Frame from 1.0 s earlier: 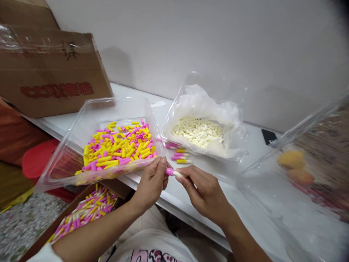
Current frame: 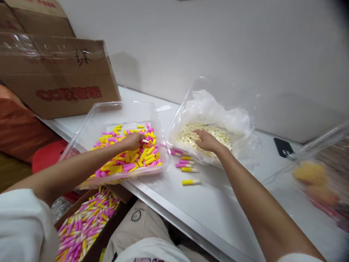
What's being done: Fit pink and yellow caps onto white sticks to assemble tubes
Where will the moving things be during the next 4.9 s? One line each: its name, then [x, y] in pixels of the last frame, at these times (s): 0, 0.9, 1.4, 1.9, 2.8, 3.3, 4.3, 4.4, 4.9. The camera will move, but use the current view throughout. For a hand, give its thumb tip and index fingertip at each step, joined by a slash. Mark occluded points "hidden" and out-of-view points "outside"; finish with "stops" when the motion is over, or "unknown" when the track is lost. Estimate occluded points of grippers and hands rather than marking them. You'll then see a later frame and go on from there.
pink cap tube with white tip: [161, 177] [156, 157] [159, 184] [157, 189] [137, 157] [133, 144] [163, 200] [160, 193] [146, 130]
pink cap tube with white tip: hidden [164, 157] [174, 185] [163, 175] [146, 150] [138, 139] [169, 192] [167, 185] hidden
left hand: [145, 145]/[142, 144] [170, 163]/[172, 166] [179, 188]/[171, 197] [154, 183]/[159, 180] [139, 164]/[133, 165] [146, 153]/[141, 153] [159, 198]/[173, 190] [156, 193]/[168, 184] [150, 137]/[145, 136]
right hand: [196, 141]/[193, 132] [190, 154]/[187, 155] [190, 183]/[185, 186] [183, 180]/[178, 178] [208, 149]/[210, 148] [210, 150]/[206, 147] [182, 180]/[182, 184] [178, 184]/[177, 183] [205, 141]/[204, 146]

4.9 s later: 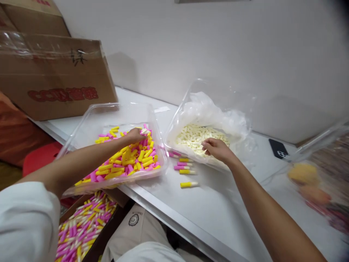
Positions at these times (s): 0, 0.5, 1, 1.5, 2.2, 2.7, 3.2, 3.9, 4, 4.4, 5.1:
pink cap tube with white tip: [143, 132] [138, 141] [134, 134] [135, 134] [165, 186] [168, 186] [163, 189] [169, 191] [168, 189] [173, 195] [172, 196]
pink cap tube with white tip: hidden hidden hidden hidden [171, 181] [173, 182] [169, 187] [174, 188] [173, 187] [179, 192] [177, 193]
pink cap tube with white tip: hidden hidden hidden hidden [178, 178] [179, 181] [174, 185] [179, 187] [178, 186] [185, 191] [183, 188]
pink cap tube with white tip: hidden hidden hidden hidden [193, 192] [195, 193] [191, 195] [195, 198] [194, 196] [205, 206] [202, 206]
left hand: [148, 140]/[143, 139] [142, 148]/[139, 144] [140, 140]/[136, 141] [142, 141]/[136, 144] [191, 189]/[187, 194] [190, 191]/[187, 187] [186, 195]/[184, 192] [192, 198]/[187, 193] [191, 196]/[185, 193] [200, 203]/[193, 204] [195, 200]/[192, 203]
right hand: [203, 143]/[202, 148] [192, 146]/[189, 145] [201, 146]/[198, 148] [203, 149]/[199, 149] [205, 192]/[199, 189] [243, 208]/[234, 200] outside [274, 203]/[271, 197] [280, 198]/[279, 193] [240, 218]/[230, 204] [213, 214]/[208, 207]

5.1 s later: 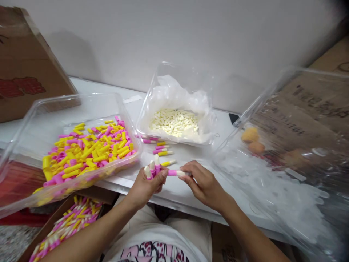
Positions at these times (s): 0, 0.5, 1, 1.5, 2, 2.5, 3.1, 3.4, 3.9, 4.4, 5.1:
pink cap tube with white tip: [148, 174] [151, 181] [156, 167] [155, 167] [148, 167] [159, 178] [164, 197] [164, 205] [162, 185] [163, 200] [160, 180]
pink cap tube with white tip: [153, 170] [156, 175] hidden hidden hidden [166, 176] [171, 191] [171, 199] [169, 184] [170, 194] [163, 175]
pink cap tube with white tip: [158, 164] [160, 170] hidden hidden hidden [175, 176] [177, 186] [175, 191] [178, 190] [178, 191] [167, 169]
pink cap tube with white tip: [173, 173] [174, 176] [178, 169] [164, 158] [161, 158] [158, 159] stops
left hand: [168, 170]/[167, 175] [169, 175]/[170, 177] [173, 165]/[168, 173] [159, 165]/[165, 158] [159, 165]/[155, 172] [175, 181]/[164, 188] [159, 191]/[168, 191] [161, 193]/[167, 194] [179, 192]/[164, 198] [164, 202]/[169, 201] [154, 178]/[165, 169]
right hand: [184, 177]/[180, 173] [179, 175]/[180, 181] [192, 178]/[190, 167] [222, 156]/[219, 158] [221, 157]/[221, 157] [191, 173]/[189, 170] [180, 191]/[187, 190] [179, 188]/[191, 208] [182, 194]/[184, 190] [181, 188]/[189, 202] [209, 169]/[208, 167]

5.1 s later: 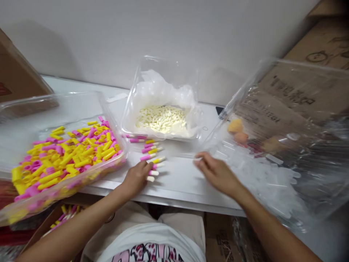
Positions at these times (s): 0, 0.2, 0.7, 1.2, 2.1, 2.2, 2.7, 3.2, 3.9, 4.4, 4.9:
pink cap tube with white tip: [149, 178] [147, 170] [138, 174] [146, 181] [145, 168] [143, 169] [141, 174] [152, 176] [152, 183] [147, 164] [131, 163]
pink cap tube with white tip: [153, 173] [150, 165] [147, 169] [160, 179] [151, 165] stops
pink cap tube with white tip: [155, 166] [153, 161] [147, 165] [147, 165] hidden hidden hidden hidden hidden hidden hidden
left hand: [144, 177]/[154, 166] [139, 169]/[148, 154] [150, 171]/[149, 176] [162, 183]/[161, 192] [143, 167]/[147, 157] [148, 169]/[147, 167] [145, 177]/[146, 178] [155, 179]/[149, 189] [151, 188]/[148, 191] [150, 169]/[146, 156] [92, 153]/[104, 156]
right hand: [196, 162]/[195, 160] [221, 148]/[222, 148] [216, 139]/[219, 137] [173, 179]/[169, 178] [220, 159]/[221, 162] [219, 159]/[220, 161] [221, 156]/[224, 159] [174, 175]/[168, 170] [156, 186]/[162, 189] [159, 160]/[159, 157] [169, 120]/[170, 122]

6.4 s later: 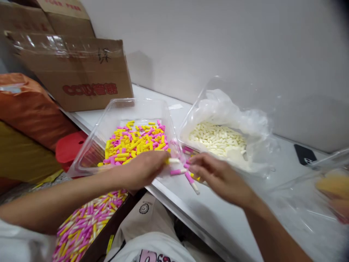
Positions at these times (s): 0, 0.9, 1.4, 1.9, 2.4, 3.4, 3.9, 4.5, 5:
yellow cap tube with white tip: [169, 160] [140, 132] [176, 166] [186, 185] [152, 128] [151, 140] [172, 145] [182, 166] [183, 203]
pink cap tube with white tip: hidden [148, 144] [186, 165] [190, 174] hidden hidden [179, 148] [188, 165] [188, 196]
yellow cap tube with white tip: hidden hidden hidden hidden hidden hidden [190, 153] [201, 175] [193, 189]
left hand: [163, 164]/[165, 165] [152, 136]/[151, 136] [192, 171]/[185, 181] [183, 183]/[190, 182] [155, 134]/[151, 135] [152, 149]/[145, 145] [183, 157]/[173, 157] [201, 174]/[190, 180] [179, 199]/[192, 197]
right hand: [193, 166]/[192, 167] [226, 150]/[225, 148] [218, 146]/[216, 149] [196, 172]/[195, 177] [226, 142]/[226, 138] [225, 143]/[224, 146] [208, 159]/[205, 156] [210, 177]/[206, 174] [196, 193]/[198, 197]

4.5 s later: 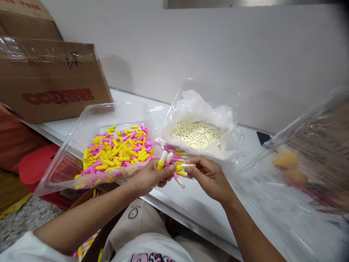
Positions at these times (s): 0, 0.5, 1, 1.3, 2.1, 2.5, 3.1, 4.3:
yellow cap tube with white tip: [161, 162] [168, 197] [119, 129] [134, 133] [132, 151] [150, 173] [153, 179] [163, 178]
pink cap tube with white tip: [167, 161] [172, 190] [124, 127] [127, 132] [139, 148] [155, 167] [158, 175] [168, 174]
yellow cap tube with white tip: [179, 167] [175, 183] [128, 126] [132, 130] [145, 144] [160, 162] [163, 172] [173, 171]
pink cap tube with white tip: hidden hidden hidden hidden [158, 154] [176, 169] [176, 181] [188, 182]
left hand: [178, 167]/[171, 174] [164, 194]/[175, 190] [133, 135]/[127, 134] [140, 140]/[137, 139] [153, 148]/[151, 159] [171, 167]/[169, 174] [172, 178]/[168, 183] [184, 178]/[179, 185]
right hand: [187, 168]/[184, 166] [176, 185]/[180, 189] [189, 140]/[187, 138] [190, 142]/[188, 139] [187, 145]/[184, 148] [189, 168]/[186, 170] [276, 184]/[277, 188] [207, 191]/[202, 183]

